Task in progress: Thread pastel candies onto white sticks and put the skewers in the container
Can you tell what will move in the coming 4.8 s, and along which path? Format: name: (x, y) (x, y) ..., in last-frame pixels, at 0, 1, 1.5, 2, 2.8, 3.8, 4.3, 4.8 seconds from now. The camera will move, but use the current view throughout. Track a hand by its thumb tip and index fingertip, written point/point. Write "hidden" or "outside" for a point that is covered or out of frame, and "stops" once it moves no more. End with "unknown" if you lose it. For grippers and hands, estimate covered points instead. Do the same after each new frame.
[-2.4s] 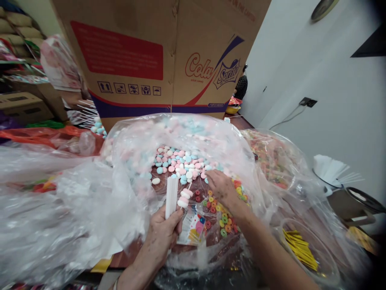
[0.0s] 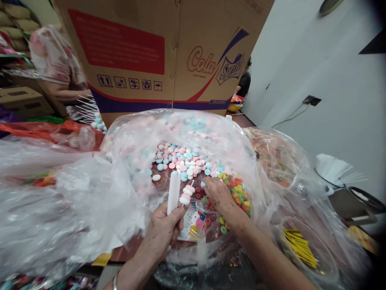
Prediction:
bundle of white sticks: (174, 194) (179, 196) (178, 196) (180, 196) (182, 197) (177, 199) (182, 199) (177, 198)
candy skewer on white stick: (186, 196) (191, 198) (190, 198) (188, 198) (196, 202) (191, 200) (194, 206) (191, 202)
blue pastel candy: (204, 184) (201, 176) (196, 182) (191, 188) (206, 183) hidden hidden (210, 185)
pink pastel candy: (203, 184) (200, 181) (195, 187) (190, 192) (203, 187) hidden hidden hidden
white pastel candy: hidden hidden hidden hidden hidden (195, 194) (202, 195) (219, 169)
right hand: (208, 187)/(203, 188) (199, 180)/(195, 174) (198, 185)/(190, 180) (195, 191)/(186, 183) (201, 189)/(201, 187) (193, 198)/(191, 189) (200, 201)/(198, 195) (211, 175)/(211, 172)

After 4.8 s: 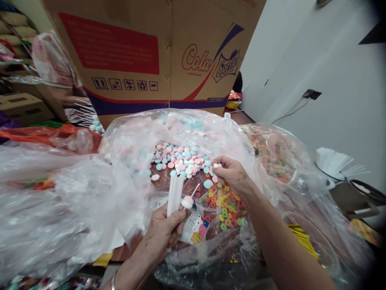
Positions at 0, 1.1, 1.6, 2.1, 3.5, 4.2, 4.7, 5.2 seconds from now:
white pastel candy: (217, 167) hidden hidden hidden hidden (199, 178) (193, 183) (185, 196)
red ring candy: hidden hidden hidden (202, 181) (188, 194) stops
left hand: (189, 208)/(181, 222) (185, 206)/(178, 216) (187, 207)/(180, 216) (189, 209)/(185, 217) (186, 206)/(180, 217) (188, 206)/(182, 218) (189, 205)/(182, 217) (189, 205)/(180, 214)
right hand: (209, 173)/(208, 170) (199, 192)/(198, 196) (195, 195)/(192, 199) (202, 182)/(200, 180) (201, 180)/(198, 178) (199, 178)/(198, 175) (195, 182)/(190, 177) (191, 198)/(180, 188)

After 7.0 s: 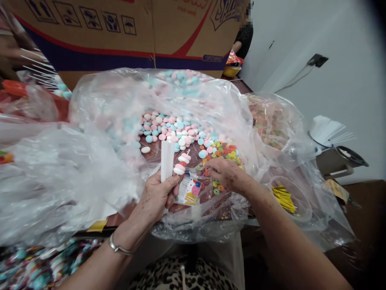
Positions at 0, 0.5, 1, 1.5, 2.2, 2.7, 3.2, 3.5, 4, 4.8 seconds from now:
bundle of white sticks: (167, 163) (167, 163) (168, 164) (176, 168) (175, 167) (170, 165) (172, 163) (172, 165) (172, 166) (171, 163)
candy skewer on white stick: (182, 165) (181, 165) (182, 166) (191, 172) (190, 172) (185, 168) stops
blue pastel candy: (203, 154) (203, 154) (203, 154) (203, 154) (203, 154) (203, 154) (202, 149) (201, 144) (197, 147) (192, 155)
white pastel candy: (185, 159) (185, 159) (185, 159) (195, 165) (193, 165) (188, 162) (188, 162) (190, 161) (189, 162) hidden
red ring candy: (183, 164) (183, 164) (184, 164) (192, 171) (191, 171) (186, 167) (186, 167) (187, 167) (187, 168) hidden
orange ring candy: hidden hidden hidden (205, 158) (198, 160) (191, 157) (192, 157) (194, 156) (193, 157) (190, 160)
left hand: (182, 176)/(176, 182) (183, 176)/(178, 182) (183, 176)/(177, 183) (188, 180)/(181, 191) (190, 178)/(182, 188) (186, 175)/(179, 187) stops
right hand: (210, 171)/(205, 174) (210, 166)/(204, 171) (211, 169)/(206, 170) (205, 161)/(204, 157) (202, 165)/(193, 162) (207, 148)/(199, 149) unknown

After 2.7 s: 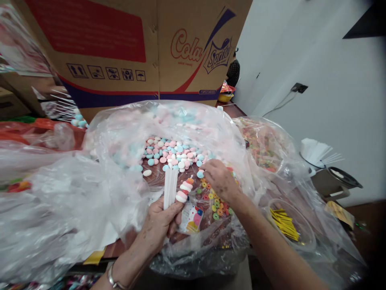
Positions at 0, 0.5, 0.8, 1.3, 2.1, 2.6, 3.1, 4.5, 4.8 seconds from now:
candy skewer on white stick: (184, 192) (184, 191) (185, 192) (185, 191) (186, 190) (317, 169) hidden (297, 195) (297, 195)
blue pastel candy: (200, 174) (200, 171) (199, 169) (195, 172) (190, 179) (316, 158) hidden (289, 187) (289, 187)

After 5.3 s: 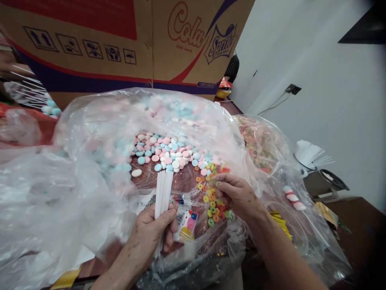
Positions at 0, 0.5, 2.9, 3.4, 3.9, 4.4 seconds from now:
bundle of white sticks: (163, 197) (163, 197) (174, 190) (164, 198) (165, 197) (161, 197)
left hand: (180, 207)/(174, 212) (180, 207)/(174, 212) (178, 208)/(179, 210) (176, 205)/(177, 223) (179, 205)/(178, 229) (178, 202)/(177, 224)
right hand: (215, 184)/(213, 183) (217, 186)/(213, 184) outside (185, 193)/(181, 196) (175, 199)/(175, 204) (173, 196)/(175, 203)

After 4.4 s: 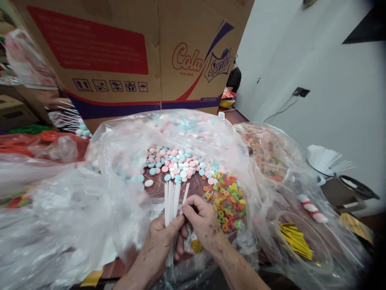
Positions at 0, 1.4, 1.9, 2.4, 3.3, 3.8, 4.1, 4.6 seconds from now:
single white stick: (185, 198) (184, 209) (183, 210) (183, 206) (184, 205) (185, 204) (186, 204) (191, 205)
left hand: (187, 211)/(186, 234) (183, 217)/(182, 223) (184, 217)/(180, 223) (183, 216)/(181, 221) (183, 216)/(180, 220) (184, 216)/(181, 221) (184, 218)/(181, 222) (186, 220)/(184, 224)
right hand: (182, 205)/(184, 213) (204, 173)/(200, 178) (197, 197)/(198, 199) (195, 192)/(190, 192) (197, 190)/(192, 192) (196, 196)/(191, 199) (196, 194)/(194, 195) (200, 185)/(196, 181)

